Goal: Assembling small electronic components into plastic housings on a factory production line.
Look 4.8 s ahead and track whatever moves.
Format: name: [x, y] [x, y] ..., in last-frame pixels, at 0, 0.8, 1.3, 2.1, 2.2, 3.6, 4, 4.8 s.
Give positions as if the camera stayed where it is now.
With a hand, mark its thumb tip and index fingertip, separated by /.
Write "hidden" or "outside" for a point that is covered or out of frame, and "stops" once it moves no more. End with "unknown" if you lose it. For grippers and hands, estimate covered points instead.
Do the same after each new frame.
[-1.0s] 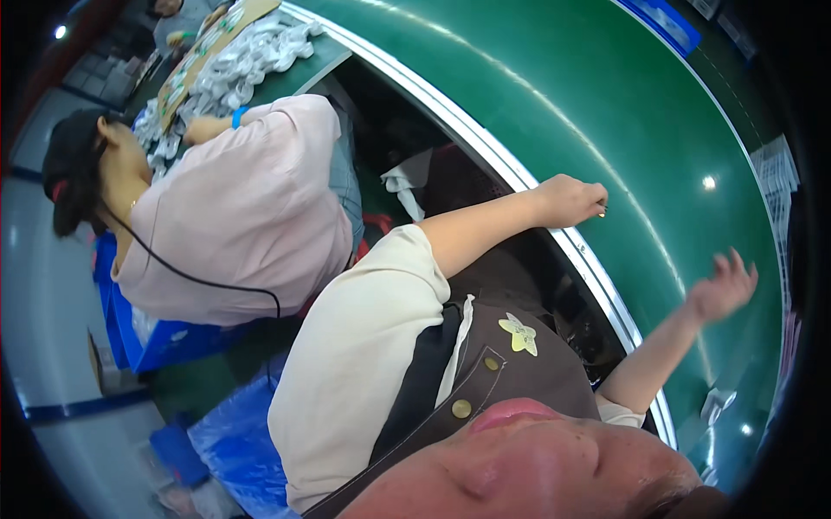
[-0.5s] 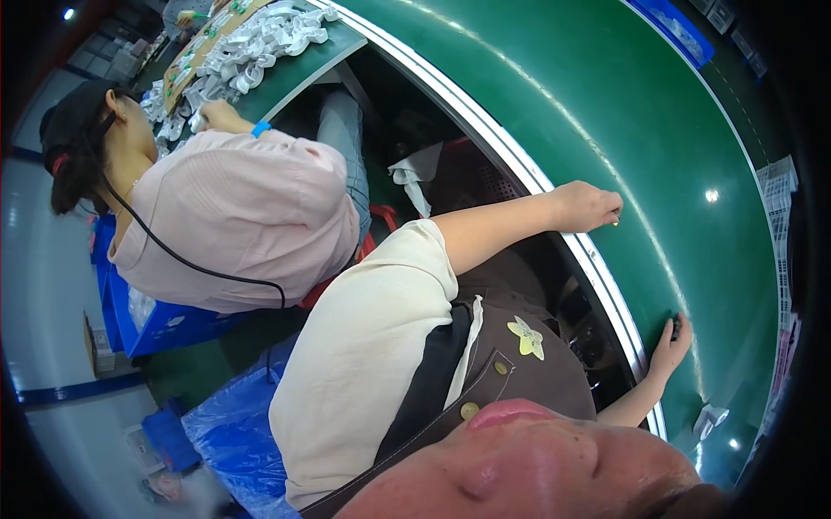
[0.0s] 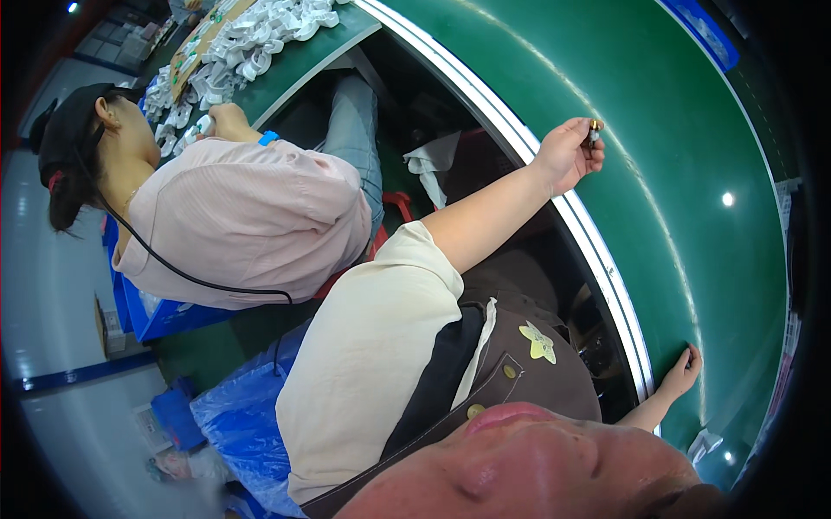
small gold-tipped batteries: [593, 132] [575, 128] [578, 132] [597, 146] [607, 161] [595, 139] [593, 138] [589, 135]
left hand: [583, 117]/[598, 126] [577, 132]/[576, 121] [576, 138]/[574, 130] [591, 138]/[593, 137] [599, 153]/[602, 153] [594, 141]/[592, 135] [592, 139]/[591, 134] [588, 135]/[587, 131]
right hand: [688, 350]/[691, 346] [695, 383]/[695, 380] [696, 388]/[697, 386] [701, 361]/[706, 357] [699, 352]/[706, 347] [641, 270]/[647, 258] [655, 268]/[668, 251] [638, 263]/[641, 254]

